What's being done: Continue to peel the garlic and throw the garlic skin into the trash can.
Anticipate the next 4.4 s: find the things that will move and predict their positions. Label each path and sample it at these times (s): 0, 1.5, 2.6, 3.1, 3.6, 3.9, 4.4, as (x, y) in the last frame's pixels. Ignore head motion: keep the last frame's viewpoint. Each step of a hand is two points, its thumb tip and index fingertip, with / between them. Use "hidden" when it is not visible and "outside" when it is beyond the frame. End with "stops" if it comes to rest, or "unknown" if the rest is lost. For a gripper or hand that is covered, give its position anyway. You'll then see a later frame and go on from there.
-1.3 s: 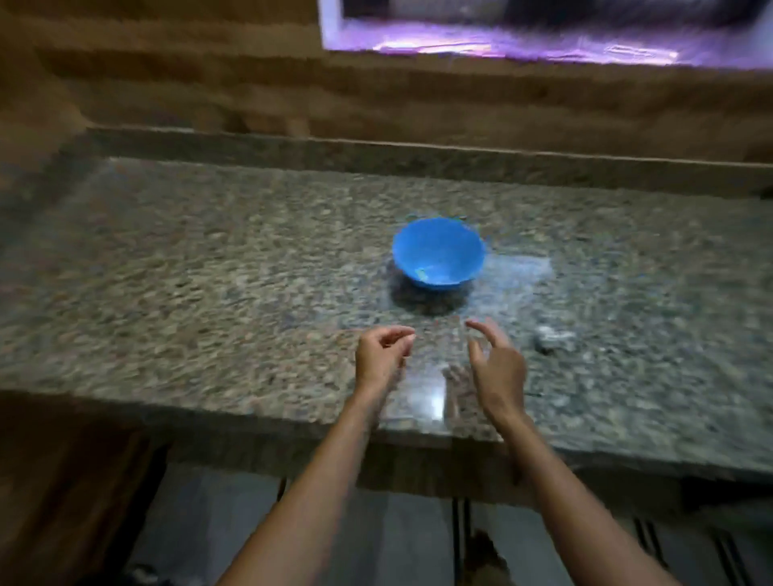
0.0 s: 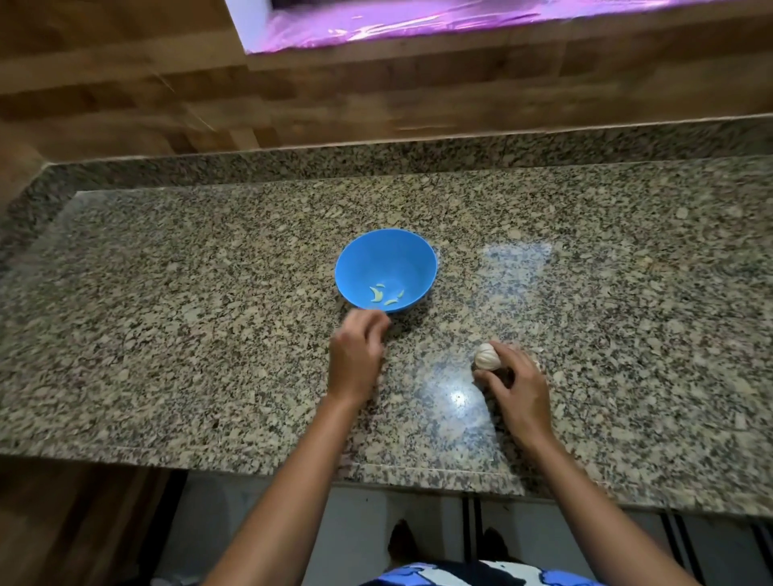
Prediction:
white garlic bulb: (487, 356) (476, 347) (478, 352) (481, 353) (446, 341) (430, 347) (405, 356)
left hand: (379, 322)/(383, 317) (472, 351)/(473, 336) (476, 358)/(474, 335) (479, 364)/(476, 337) (450, 345)/(443, 330) (445, 342)/(442, 321) (472, 350)/(473, 346)
right hand: (477, 372)/(489, 339) (482, 345)/(482, 331) (482, 352)/(472, 341) (476, 356)/(473, 339) (477, 352)/(463, 349) (479, 353)/(472, 357) (490, 357)/(505, 341)

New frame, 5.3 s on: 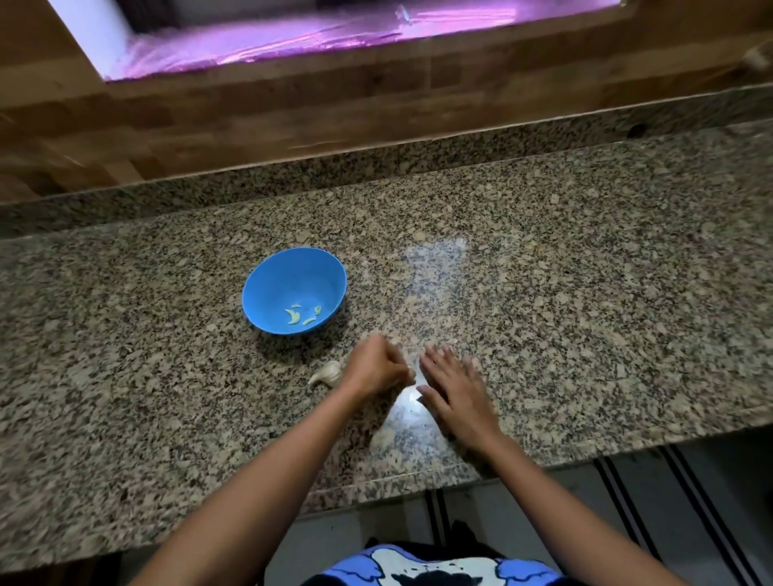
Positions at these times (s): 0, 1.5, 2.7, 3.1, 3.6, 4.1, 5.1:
plump garlic clove: hidden (401, 361) (404, 358) (409, 366) (393, 351) (368, 343) (368, 343)
white flake of garlic skin: hidden hidden hidden hidden (421, 367) (458, 366) outside
left hand: (414, 370)/(408, 373) (397, 356)/(401, 373) (384, 343)/(390, 352) (404, 368)/(406, 354) (387, 358)/(388, 349) (420, 358)/(424, 339) outside
right hand: (413, 384)/(419, 346) (403, 362)/(399, 366) (404, 361)/(402, 374) (408, 366)/(404, 381) (424, 365)/(416, 373) (460, 367)/(452, 375) outside

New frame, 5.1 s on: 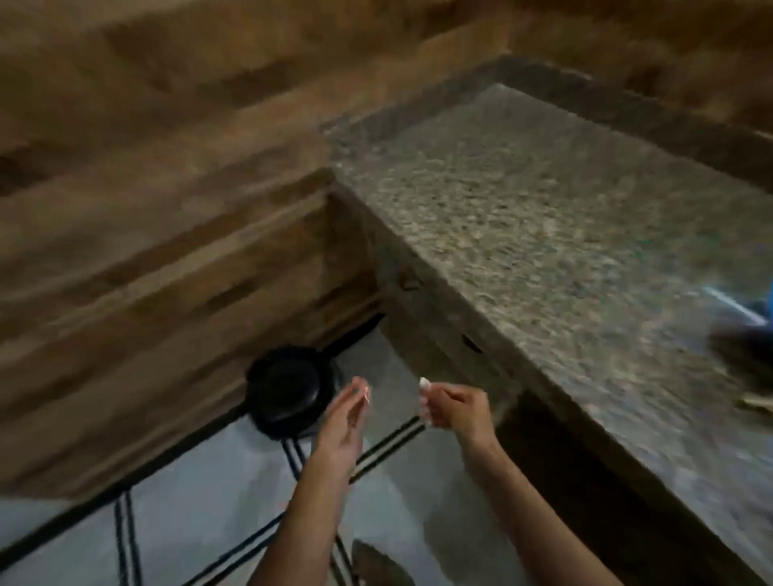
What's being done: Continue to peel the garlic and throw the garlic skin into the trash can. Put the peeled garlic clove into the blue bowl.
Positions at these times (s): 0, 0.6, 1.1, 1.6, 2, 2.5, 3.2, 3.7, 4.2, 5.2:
white garlic bulb: (765, 414) (765, 414) (765, 414) (765, 414) (765, 414) (765, 414) (765, 414) (765, 414) (765, 414) outside
thin strip of garlic skin: (367, 394) (209, 407) (242, 389) (288, 401) hidden hidden hidden hidden hidden hidden
white flake of garlic skin: (425, 384) (287, 355) (287, 365) (296, 382) hidden hidden hidden hidden hidden hidden
left hand: (364, 389)/(361, 377) (200, 400)/(208, 394) (237, 384)/(239, 380) (284, 399)/(285, 396) (277, 392)/(277, 392) (263, 400)/(272, 395) (448, 295)/(451, 286) outside outside outside
right hand: (419, 383)/(415, 396) (284, 358)/(280, 366) (285, 368)/(285, 377) (295, 381)/(297, 386) (285, 375)/(290, 377) (288, 369)/(290, 367) (501, 310)/(498, 302) outside outside outside

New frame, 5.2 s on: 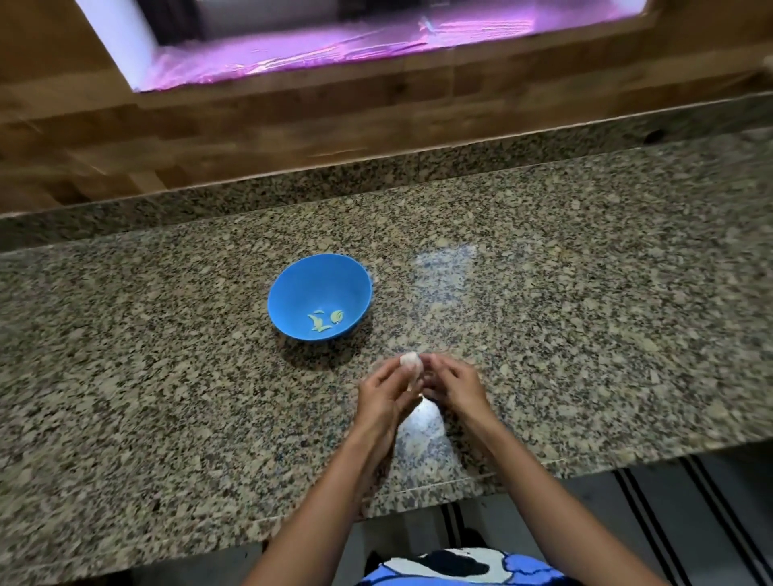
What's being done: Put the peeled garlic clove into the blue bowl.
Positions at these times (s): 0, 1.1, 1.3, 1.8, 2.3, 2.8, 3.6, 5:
white garlic bulb: (411, 365) (431, 366) (448, 363) (439, 371) stops
small garlic clove: hidden (398, 357) (398, 359) (399, 364) (399, 370) (394, 367) (388, 377) (397, 377)
left hand: (413, 365)/(417, 356) (396, 358)/(396, 355) (385, 375)/(385, 371) (395, 388)/(393, 386) (394, 376)/(400, 374) (390, 364)/(393, 365) (385, 368)/(393, 385) (393, 380)/(393, 371)
right hand: (427, 359)/(416, 357) (429, 372)/(433, 353) (437, 375)/(442, 348) (406, 409)/(413, 382) (404, 374)/(399, 359) (398, 364)/(392, 364) (392, 381)/(383, 382) (397, 381)/(393, 373)

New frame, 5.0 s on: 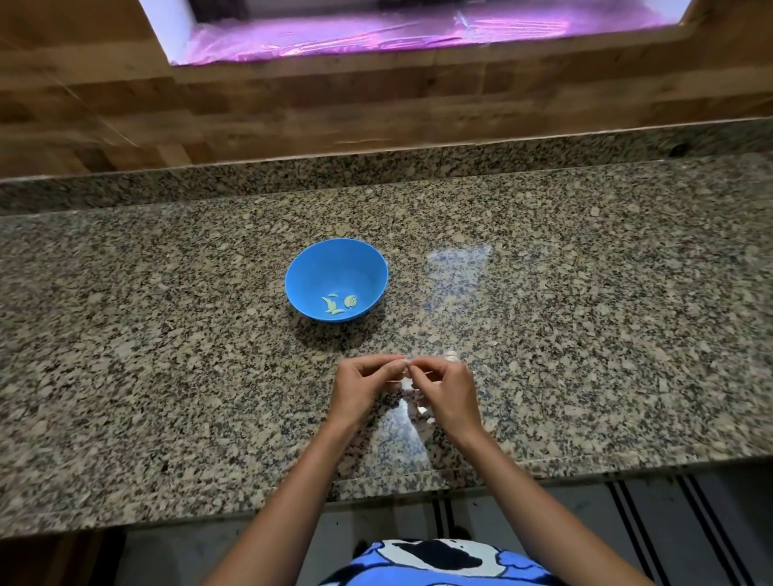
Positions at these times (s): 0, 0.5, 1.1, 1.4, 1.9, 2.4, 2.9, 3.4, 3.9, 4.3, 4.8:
small garlic clove: (407, 362) (404, 366) (403, 363) (406, 369) (403, 369) (407, 373) (407, 364) (404, 367) (406, 373) (404, 371) (372, 372)
left hand: (404, 365)/(404, 356) (401, 367)/(404, 358) (402, 371)/(404, 351) (400, 371)/(405, 359) (398, 372)/(400, 361) (402, 375)/(405, 364) (407, 368)/(405, 356) (405, 371)/(400, 355) (404, 373)/(401, 356) (399, 374)/(402, 360) (370, 356)/(382, 357)
right hand: (408, 367)/(403, 359) (404, 367)/(397, 368) (406, 365)/(401, 373) (403, 371)/(399, 377) (404, 369)/(396, 373) (407, 375)/(399, 380) (406, 366)/(400, 366) (406, 370)/(401, 375) (408, 374)/(400, 378) (410, 375)/(403, 380) (417, 373)/(410, 379)

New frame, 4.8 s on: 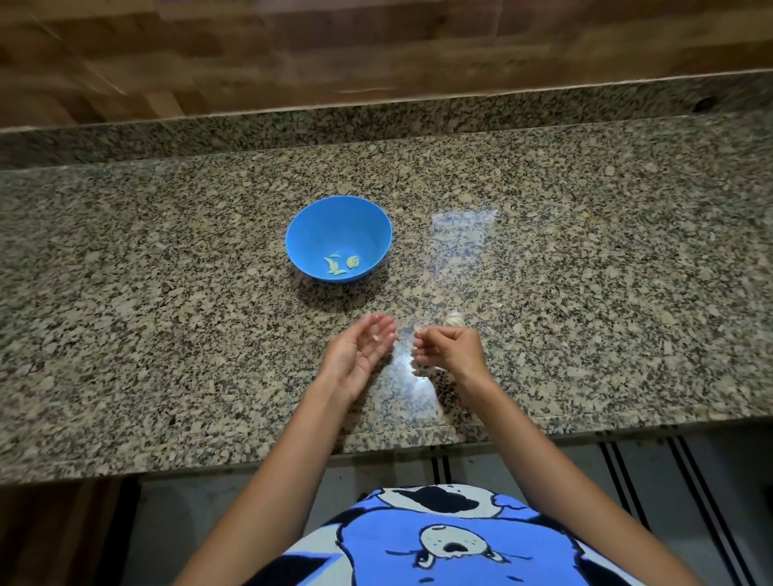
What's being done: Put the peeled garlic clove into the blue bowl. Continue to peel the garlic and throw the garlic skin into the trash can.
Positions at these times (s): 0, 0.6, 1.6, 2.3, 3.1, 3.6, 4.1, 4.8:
bits of garlic skin: (418, 331) hidden (187, 469) outside outside outside outside outside
left hand: (374, 316)/(386, 317) (413, 344)/(416, 317) (166, 484)/(155, 473) outside outside outside outside outside
right hand: (421, 334)/(414, 339) (441, 340)/(432, 356) (197, 467)/(188, 465) outside outside outside outside outside

